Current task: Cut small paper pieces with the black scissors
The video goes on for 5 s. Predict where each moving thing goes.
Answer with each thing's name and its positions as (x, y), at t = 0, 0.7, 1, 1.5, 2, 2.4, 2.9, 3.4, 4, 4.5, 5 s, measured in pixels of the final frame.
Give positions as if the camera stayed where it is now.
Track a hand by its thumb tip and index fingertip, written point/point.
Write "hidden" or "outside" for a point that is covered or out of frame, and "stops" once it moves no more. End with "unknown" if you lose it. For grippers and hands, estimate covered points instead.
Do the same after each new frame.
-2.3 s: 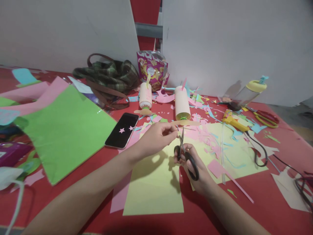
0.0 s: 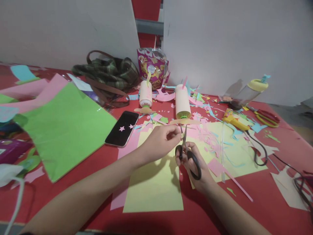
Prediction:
black scissors: (184, 146) (181, 148) (180, 150) (179, 151) (189, 145) (193, 144) (196, 143) (182, 147) stops
tiny yellow paper cutout: (182, 136) (178, 137) (177, 137) (174, 138) (180, 156) (182, 155) (184, 153) (181, 137) stops
left hand: (180, 136)/(181, 143) (175, 136)/(173, 143) (173, 137)/(170, 143) (172, 137)/(167, 143) (175, 156)/(173, 163) (178, 155)/(174, 161) (183, 153)/(176, 161) (178, 138)/(172, 145) (177, 140)/(173, 148) (176, 140)/(174, 149) (179, 138)/(178, 148)
right hand: (190, 159)/(186, 151) (186, 160)/(184, 153) (185, 161)/(183, 153) (179, 161)/(182, 152) (180, 157)/(190, 147) (182, 154)/(194, 146) (185, 152)/(197, 145) (185, 163)/(184, 149) (189, 164)/(185, 150) (189, 164)/(184, 151) (190, 160)/(185, 150)

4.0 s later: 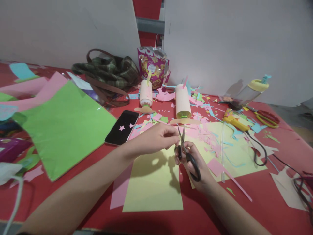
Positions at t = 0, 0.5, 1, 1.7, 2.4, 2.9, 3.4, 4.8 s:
black scissors: (182, 146) (183, 146) (183, 145) (181, 148) (185, 147) (191, 145) stops
tiny yellow paper cutout: (180, 138) (180, 138) (181, 137) (177, 139) (175, 148) (179, 159) (179, 156) (178, 150)
left hand: (177, 140)/(174, 148) (176, 139)/(174, 148) (179, 137)/(178, 147) (174, 140)/(171, 148) (172, 147)/(169, 154) (177, 158)/(174, 165) (182, 154)/(178, 161) (177, 148)/(174, 151)
right hand: (189, 164)/(185, 149) (189, 164)/(184, 150) (190, 160)/(185, 150) (185, 162)/(183, 151) (186, 160)/(190, 151) (180, 157)/(192, 148) (182, 156)/(194, 148) (182, 153)/(193, 146)

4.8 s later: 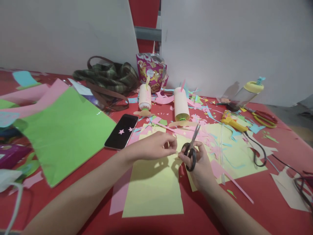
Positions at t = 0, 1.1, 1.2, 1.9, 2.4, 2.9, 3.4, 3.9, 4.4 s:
black scissors: (191, 145) (188, 146) (188, 146) (187, 147) (188, 145) (198, 139) (195, 139) (193, 140) (192, 141)
left hand: (176, 151)/(174, 154) (148, 130)/(148, 133) (149, 130)/(149, 134) (148, 131)/(149, 134) (148, 132)/(149, 134) (157, 135)/(157, 138) (161, 141)/(161, 143) (163, 142)/(163, 145) (163, 141)/(163, 145)
right hand: (181, 155)/(192, 148) (180, 156)/(189, 149) (179, 156)/(189, 149) (179, 157)/(188, 150) (180, 155)/(189, 149) (194, 143)/(198, 142) (191, 145)/(194, 145) (190, 145)/(194, 145) (189, 146)/(193, 146)

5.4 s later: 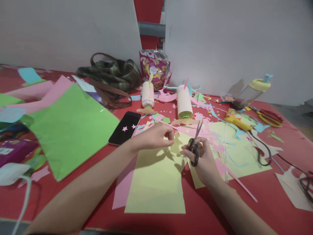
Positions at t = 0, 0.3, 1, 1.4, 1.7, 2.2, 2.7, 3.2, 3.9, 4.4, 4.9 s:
black scissors: (195, 141) (196, 143) (194, 143) (197, 142) (200, 141) (201, 141) (201, 140) (201, 141) (186, 146) stops
small yellow paper scrap: (176, 145) (182, 148) (186, 149) (187, 148) (187, 150) (194, 144) (194, 146) (194, 146) (183, 119) (188, 127) (188, 128)
left hand: (170, 142)/(171, 144) (177, 147)/(178, 149) (182, 147)/(182, 148) (183, 146)/(184, 141) (182, 152)/(184, 151) (189, 147)/(186, 148) (185, 150)/(187, 153) (186, 151)/(185, 155) (178, 127)/(177, 132) (181, 135)/(180, 140) (181, 135)/(181, 139)
right hand: (185, 151)/(196, 144) (185, 153)/(196, 145) (185, 153)/(196, 145) (187, 152)/(199, 144) (189, 149)/(201, 143) (189, 149)/(202, 142) (190, 149)/(202, 142) (188, 150)/(202, 142) (186, 156)/(187, 149) stops

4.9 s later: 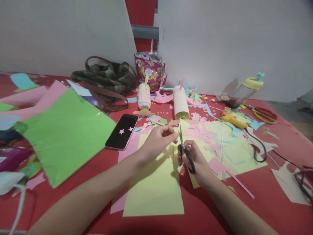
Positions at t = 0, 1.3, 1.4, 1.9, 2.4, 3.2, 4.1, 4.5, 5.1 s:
black scissors: (182, 146) (175, 155) (175, 156) (172, 164) (172, 165) (186, 146) (190, 144) (189, 144) (188, 145)
small yellow paper scrap: (181, 129) (171, 138) (170, 139) (162, 143) (156, 154) (177, 155) stops
left hand: (177, 135)/(177, 140) (165, 142)/(163, 144) (164, 143)/(161, 144) (154, 149)/(152, 152) (149, 153)/(148, 156) (174, 156)/(175, 159) (177, 153)/(174, 160) stops
right hand: (182, 153)/(185, 150) (175, 166)/(181, 159) (175, 167)/(181, 160) (172, 176)/(178, 166) (173, 177)/(179, 168) (178, 159)/(189, 149) (182, 154)/(192, 147) (182, 156)/(191, 147) (179, 156)/(190, 147)

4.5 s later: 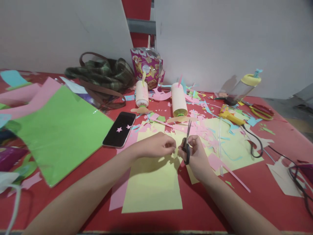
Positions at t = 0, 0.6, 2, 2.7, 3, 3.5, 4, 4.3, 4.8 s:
black scissors: (187, 141) (185, 142) (191, 139) (190, 140) (191, 139) (191, 139) (190, 140) (189, 140) (179, 143)
small yellow paper scrap: (176, 151) (176, 151) (180, 150) (179, 150) (179, 148) (179, 148) (179, 150) (179, 149) (173, 121)
left hand: (173, 150)/(172, 156) (175, 151)/(174, 157) (182, 149)/(178, 156) (178, 151)/(177, 155) (178, 149)/(175, 153) (176, 149)/(174, 153) (177, 150)/(177, 155) (178, 149)/(175, 155) (171, 125)/(170, 133)
right hand: (180, 152)/(189, 144) (177, 153)/(188, 144) (182, 148)/(193, 142) (181, 150)/(192, 142) (182, 147)/(193, 141) (181, 146)/(192, 141) (181, 149)/(192, 142) (181, 148)/(192, 142) (178, 154)/(181, 147)

